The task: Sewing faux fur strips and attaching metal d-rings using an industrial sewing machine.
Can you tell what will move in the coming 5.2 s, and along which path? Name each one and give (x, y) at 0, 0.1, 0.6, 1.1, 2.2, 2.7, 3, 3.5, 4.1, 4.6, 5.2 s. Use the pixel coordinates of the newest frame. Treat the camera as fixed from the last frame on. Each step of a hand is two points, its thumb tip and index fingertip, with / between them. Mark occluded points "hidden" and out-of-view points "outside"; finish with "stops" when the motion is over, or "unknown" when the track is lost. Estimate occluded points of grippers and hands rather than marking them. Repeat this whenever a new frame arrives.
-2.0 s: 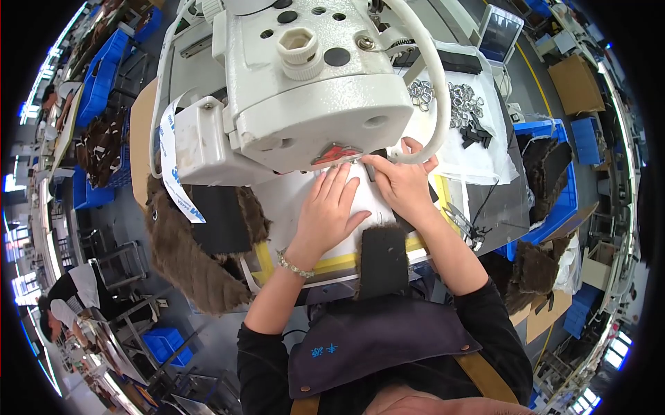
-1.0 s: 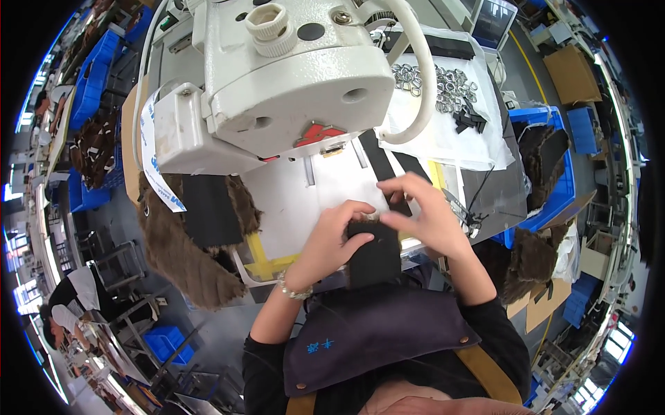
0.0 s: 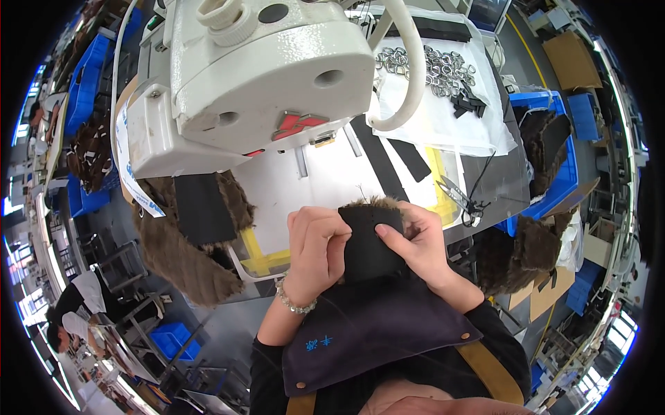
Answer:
brown faux fur strip with black backing: (371, 247) (373, 246) (354, 251) (327, 261) (326, 274) (337, 237) (352, 235) stops
metal D-ring with black loop tab: hidden hidden (366, 209) (389, 192) (393, 184) (393, 184) hidden hidden hidden hidden hidden
left hand: (351, 230)/(347, 227) (361, 243)/(350, 233) (340, 234)/(339, 198) (315, 218)/(319, 197) (304, 245)/(307, 231) (299, 200)/(304, 190) (317, 214)/(321, 192) (337, 185)/(340, 164) (344, 182)/(340, 156) stops
right hand: (372, 228)/(377, 214) (373, 227)/(380, 210) (365, 223)/(365, 192) (388, 194)/(381, 187) (345, 260)/(334, 228) (366, 229)/(344, 215) (366, 206)/(343, 192) (365, 205)/(349, 194) stops

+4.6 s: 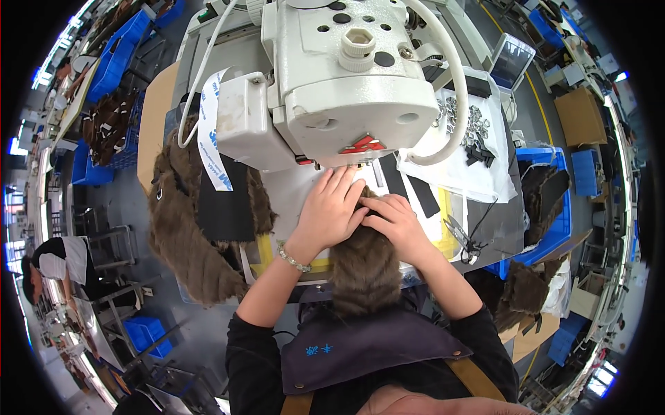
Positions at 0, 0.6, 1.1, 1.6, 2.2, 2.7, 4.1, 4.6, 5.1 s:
brown faux fur strip with black backing: (365, 256) (365, 257) (365, 256) (365, 255) (365, 256) (362, 249) (366, 235) stops
left hand: (364, 208)/(361, 182) (364, 209)/(362, 182) (354, 210)/(359, 184) (344, 236)/(352, 210) (346, 228)/(351, 209) (345, 211)/(354, 192) (350, 191)/(355, 177) (351, 191)/(356, 177) (343, 194)/(352, 180)
right hand: (376, 231)/(368, 219) (376, 232)/(368, 219) (376, 231)/(367, 219) (379, 224)/(370, 213) (370, 224)/(366, 215) (372, 209)/(368, 201) (378, 188)/(375, 179) stops

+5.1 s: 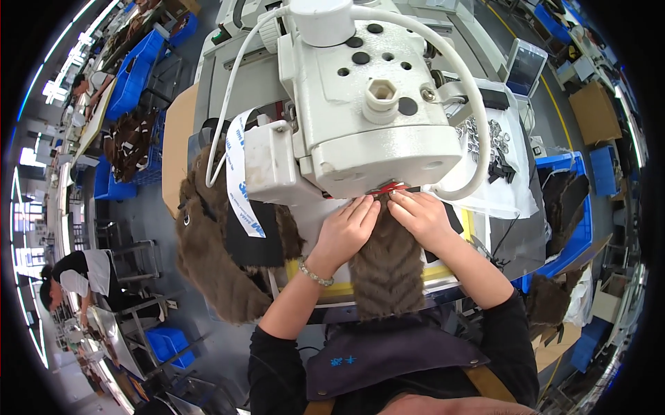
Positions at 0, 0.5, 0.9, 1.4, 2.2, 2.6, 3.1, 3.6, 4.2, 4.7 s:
brown faux fur strip with black backing: (387, 257) (387, 258) (388, 257) (390, 257) (386, 259) (387, 260) (388, 260) (389, 260) (399, 264) (393, 264)
metal D-ring with black loop tab: hidden hidden hidden hidden hidden hidden hidden (429, 238) (434, 237) (408, 273)
left hand: (368, 218)/(376, 204) (363, 220)/(372, 205) (360, 221)/(369, 205) (360, 219)/(368, 205) (349, 213)/(356, 198) (352, 215)/(356, 202) (354, 293)/(391, 270) (360, 312)/(382, 292) (407, 251)/(416, 236) (405, 263)/(415, 246)
right hand: (399, 212)/(399, 206) (393, 215)/(393, 209) (392, 216)/(395, 212) (390, 215)/(395, 212) (392, 217)/(388, 209) (391, 210)/(391, 206) (419, 249)/(425, 221) (431, 246)/(438, 230) (429, 245)/(437, 236) (410, 280)/(418, 262)

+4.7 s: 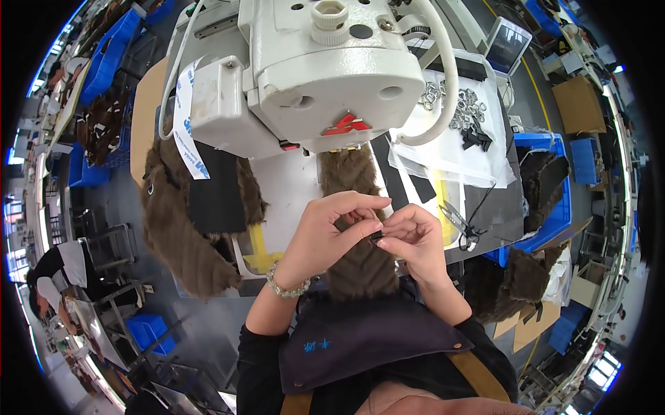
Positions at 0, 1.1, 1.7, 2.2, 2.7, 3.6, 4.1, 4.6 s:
metal D-ring with black loop tab: (377, 236) (387, 233) (391, 211) (392, 223) (380, 235) (375, 236) (375, 238) (384, 243)
left hand: (374, 224)/(384, 206) (391, 261)/(384, 258) (313, 358)/(310, 349) (310, 270)/(302, 264) (375, 251)/(382, 209) (377, 249)/(369, 221) (377, 254)/(371, 220) (374, 248)/(373, 243)
right hand: (379, 244)/(387, 225) (387, 237)/(394, 234) (394, 213)/(397, 208) (399, 218)/(401, 218) (380, 238)/(364, 232) (384, 243)/(380, 243) (383, 247)/(379, 240) (381, 253)/(382, 244)

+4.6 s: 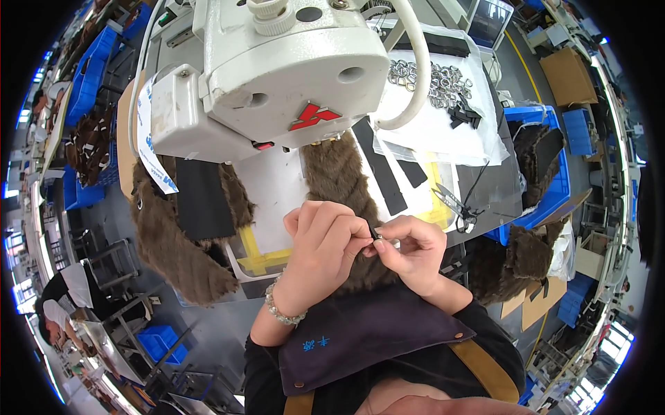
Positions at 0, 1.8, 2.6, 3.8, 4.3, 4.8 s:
metal D-ring with black loop tab: (375, 234) (372, 253) (380, 268) (365, 231) (365, 228) (361, 225)
left hand: (366, 240)/(363, 236) (311, 230)/(315, 226) (349, 273)/(369, 263) (363, 239)/(345, 198) (363, 235)/(345, 193) (358, 232)/(348, 230)
right hand: (374, 245)/(374, 235) (379, 244)/(381, 238) (379, 275)/(382, 260) (373, 236)/(371, 240) (373, 233)/(372, 238) (371, 231)/(369, 235)

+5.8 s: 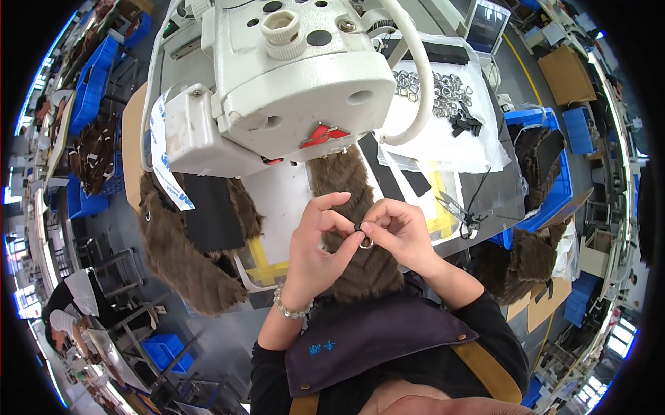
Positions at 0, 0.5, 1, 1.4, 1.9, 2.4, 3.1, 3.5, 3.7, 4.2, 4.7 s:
brown faux fur strip with black backing: (353, 216) (353, 216) (353, 216) (353, 216) (353, 230) (352, 230) stops
metal D-ring with black loop tab: (364, 237) (358, 216) (344, 198) (348, 191) (342, 157) (351, 153) (353, 152) hidden hidden hidden hidden
left hand: (358, 236)/(344, 195) (355, 214)/(336, 184) (344, 201)/(331, 177) (345, 192)/(340, 174) (338, 192)/(340, 168) (345, 183)/(332, 149) (350, 181)/(334, 154) (348, 185)/(335, 159) (345, 184)/(337, 158) (338, 187)/(330, 162) (334, 180)/(330, 160)
right hand: (363, 228)/(364, 228) (372, 227)/(363, 218) (366, 211)/(356, 203) (358, 196)/(354, 191) (352, 165)/(350, 160) (353, 158)/(357, 156) (352, 155)/(364, 156) (346, 155)/(346, 147) (353, 157)/(347, 148) (353, 166)/(338, 151) (353, 175)/(343, 156)

